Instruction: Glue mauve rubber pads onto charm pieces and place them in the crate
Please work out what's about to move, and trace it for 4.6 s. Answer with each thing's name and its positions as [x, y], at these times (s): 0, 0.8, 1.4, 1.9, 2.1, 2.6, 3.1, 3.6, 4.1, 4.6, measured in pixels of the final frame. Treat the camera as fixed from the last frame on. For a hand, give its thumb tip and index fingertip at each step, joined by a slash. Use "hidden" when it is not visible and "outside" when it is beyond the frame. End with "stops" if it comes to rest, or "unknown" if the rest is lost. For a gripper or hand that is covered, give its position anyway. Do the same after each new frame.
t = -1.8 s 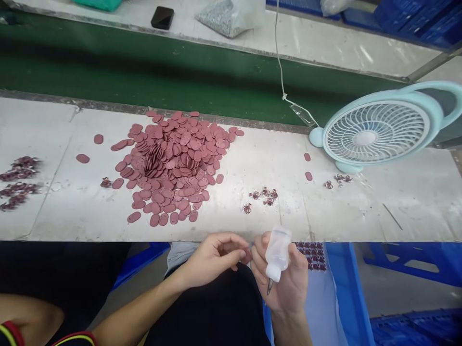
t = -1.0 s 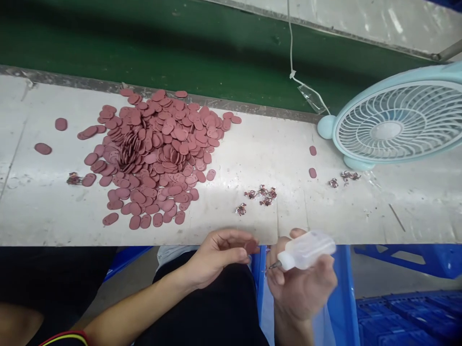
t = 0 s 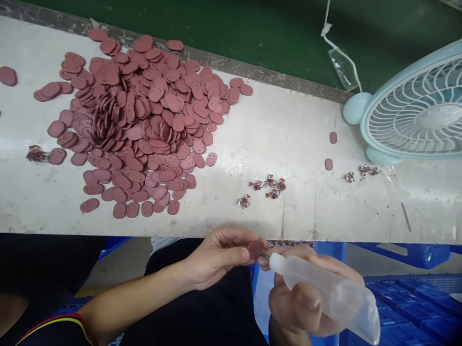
translucent glue bottle: [325, 291] [328, 300] [317, 208] stops
mauve oval rubber pad: [256, 249] [251, 251] [225, 236] [207, 237] [192, 250] [188, 319] [244, 257] [257, 241] stops
red and silver charm: [244, 201] [244, 201] [244, 201] [246, 203] [249, 204] [225, 277] [246, 245] [253, 234] [256, 233] [258, 234]
left hand: [251, 253]/[255, 237] [248, 255]/[253, 238] [222, 234]/[227, 221] [210, 231]/[213, 219] [204, 237]/[209, 223] [209, 273]/[212, 257] [233, 251]/[233, 240] [239, 242]/[240, 241] [241, 240]/[243, 242] [241, 243]/[244, 245]
right hand: [296, 277]/[311, 259] [309, 296]/[317, 271] [341, 212]/[328, 209] [235, 202]/[247, 197] [242, 203]/[244, 198] [223, 279]/[224, 271] [244, 250]/[242, 243] [254, 243]/[247, 231] [256, 243]/[252, 233] [255, 243]/[254, 234]

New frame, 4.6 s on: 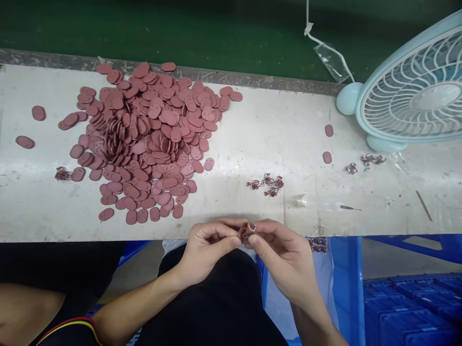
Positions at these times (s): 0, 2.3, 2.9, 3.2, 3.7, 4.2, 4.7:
translucent glue bottle: [316, 203] [316, 203] [334, 202] [342, 250] [328, 280] [327, 287] [331, 293]
mauve oval rubber pad: [244, 232] [289, 257] hidden hidden hidden hidden hidden
red and silver charm: [249, 229] [290, 257] hidden hidden hidden hidden hidden
mauve oval rubber pad: hidden [209, 206] [253, 239] [255, 236] [250, 241] stops
left hand: [239, 240]/[242, 241] [207, 196]/[214, 194] [247, 240]/[256, 228] [251, 241]/[259, 223] [246, 246]/[256, 228] stops
right hand: [251, 238]/[249, 230] [303, 261]/[303, 261] [353, 196]/[335, 192] [346, 254]/[317, 232] [306, 267]/[308, 243] [296, 269]/[300, 241] [301, 279]/[305, 252]

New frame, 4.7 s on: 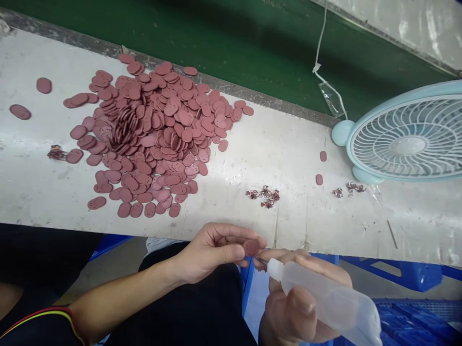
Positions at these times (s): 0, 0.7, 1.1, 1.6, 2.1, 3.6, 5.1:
translucent glue bottle: [326, 300] [319, 213] stops
mauve oval rubber pad: [251, 247] [230, 228] [230, 232] [233, 231] [231, 229] [248, 245] [260, 279]
red and silver charm: [267, 204] [267, 204] [269, 207] [267, 212] [269, 214] [253, 242] [261, 279]
left hand: [247, 251]/[257, 234] [226, 229]/[235, 217] [226, 231]/[235, 220] [229, 234]/[238, 222] [227, 229]/[235, 218] [240, 247]/[241, 249] unknown
right hand: [300, 286]/[304, 262] [334, 224]/[324, 217] [269, 209]/[266, 202] [277, 217]/[272, 215] [263, 218]/[265, 209] [252, 251]/[252, 245] [257, 277]/[258, 277]

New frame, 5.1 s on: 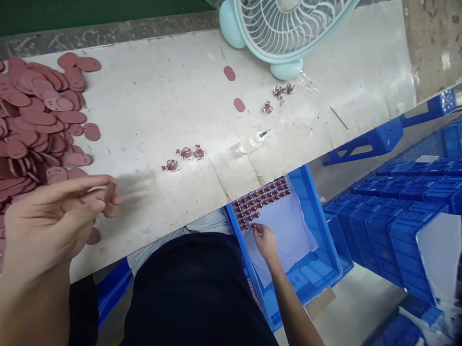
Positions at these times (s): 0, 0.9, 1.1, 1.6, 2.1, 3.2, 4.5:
translucent glue bottle: [250, 144] [250, 144] [250, 144] [250, 144] [254, 149] [171, 244] [237, 155]
mauve oval rubber pad: hidden [97, 199] [87, 208] [141, 232] [135, 229] [118, 241] [116, 235]
right hand: [252, 227]/[253, 226] [252, 223]/[254, 224] [261, 216]/[261, 218] [264, 143]/[233, 125] [259, 134]/[240, 137] [112, 256]/[148, 221] [243, 142]/[222, 148]

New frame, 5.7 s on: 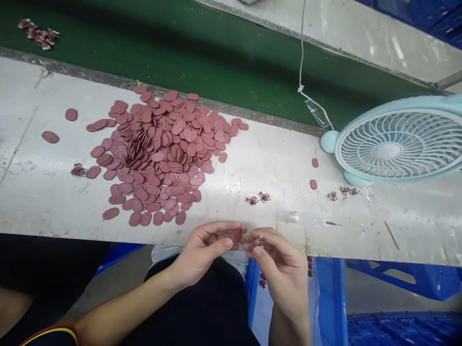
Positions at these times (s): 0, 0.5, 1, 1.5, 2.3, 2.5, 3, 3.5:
mauve oval rubber pad: [237, 236] [237, 237] [238, 235] [244, 236] [267, 251] [284, 263] [286, 296] [271, 287]
red and silver charm: [256, 242] [243, 236] [243, 233] [249, 234] [275, 250] [290, 262] [288, 296] [272, 288]
left hand: [233, 239]/[239, 225] [233, 245]/[237, 229] [232, 239]/[235, 243] [238, 238]/[240, 244] [214, 221]/[216, 203] [204, 213]/[205, 191] [231, 213]/[233, 204] unknown
right hand: [256, 246]/[253, 235] [243, 246]/[240, 235] [243, 242]/[241, 234] [248, 242]/[248, 235] [275, 255]/[279, 247] [292, 269]/[295, 262] [290, 297]/[288, 292] [270, 287]/[271, 286]

